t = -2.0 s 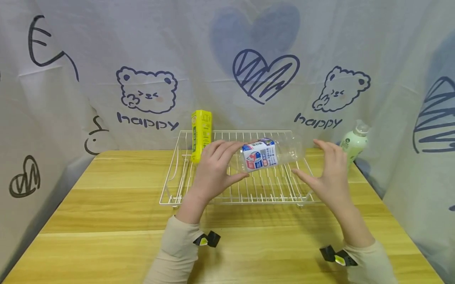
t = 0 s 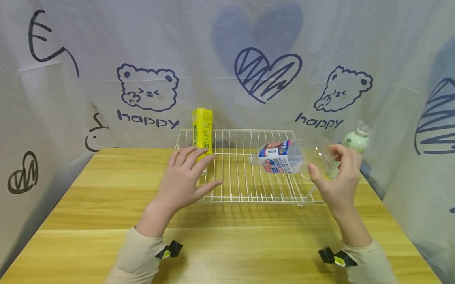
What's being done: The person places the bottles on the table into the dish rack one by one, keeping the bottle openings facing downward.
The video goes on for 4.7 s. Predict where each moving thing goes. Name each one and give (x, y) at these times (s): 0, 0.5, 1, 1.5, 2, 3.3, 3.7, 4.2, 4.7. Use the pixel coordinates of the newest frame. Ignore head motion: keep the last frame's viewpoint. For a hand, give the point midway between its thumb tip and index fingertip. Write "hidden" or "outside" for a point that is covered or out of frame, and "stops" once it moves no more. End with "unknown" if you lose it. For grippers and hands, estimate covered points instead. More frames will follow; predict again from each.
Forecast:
clear plastic bottle with blue, white and red label: (292, 156) (292, 150) (274, 136) (257, 134) (249, 143) (243, 143) stops
left hand: (216, 168) (192, 169) (185, 167) unknown
right hand: (314, 155) (311, 146) (288, 126) (264, 116) (251, 126) (242, 121) (240, 121) (238, 120) (242, 114)

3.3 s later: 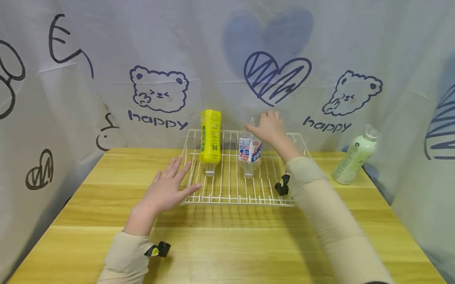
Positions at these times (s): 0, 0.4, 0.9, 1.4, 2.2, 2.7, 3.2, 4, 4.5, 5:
right hand: (250, 123) (248, 123) (246, 122) (250, 116) (265, 112) (302, 116) (346, 131) (370, 155) (354, 168) (340, 171)

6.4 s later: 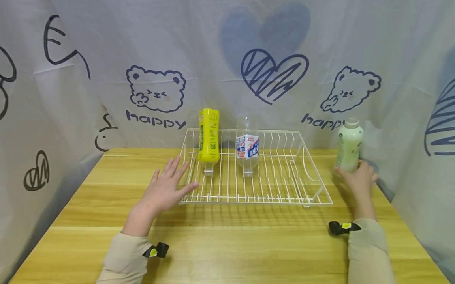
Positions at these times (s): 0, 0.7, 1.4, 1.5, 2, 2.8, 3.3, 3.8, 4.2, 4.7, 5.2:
pale green plastic bottle: (349, 148) (339, 134) (315, 132) (309, 134) (286, 144) (268, 160) (264, 160) (261, 165) (262, 164) (256, 157) (258, 153)
right hand: (340, 162) (339, 149) (327, 142) (323, 143) (307, 147) (288, 155) (286, 157) (280, 161) (278, 158) (284, 150) (295, 144)

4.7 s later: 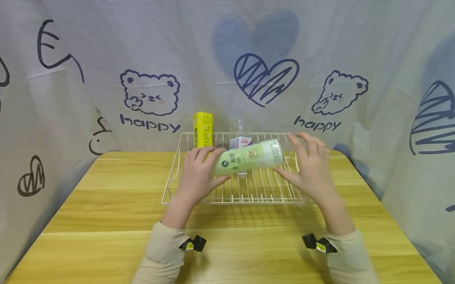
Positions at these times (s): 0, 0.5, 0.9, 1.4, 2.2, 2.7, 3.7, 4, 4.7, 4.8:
pale green plastic bottle: (246, 158) (247, 154) (253, 157) (253, 157) (280, 148) (302, 143) (303, 144) (298, 148) (285, 150) (283, 149)
left hand: (225, 163) (227, 162) (232, 165) (232, 165) (229, 163) (205, 168) unknown
right hand: (276, 151) (287, 145) (280, 150) (279, 151) (304, 143) (325, 137) (319, 136) (308, 136) (289, 132) (287, 130)

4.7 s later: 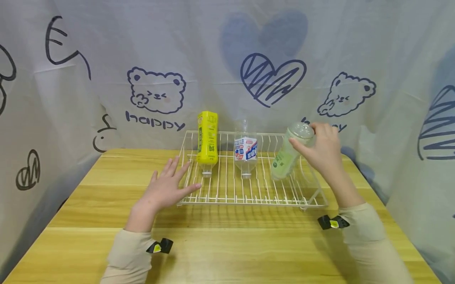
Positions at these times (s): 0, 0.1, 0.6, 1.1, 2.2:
pale green plastic bottle: (291, 151) (289, 151) (283, 147) (278, 145) (277, 146)
right hand: (295, 134) (293, 132) (285, 122) (277, 117) (275, 121)

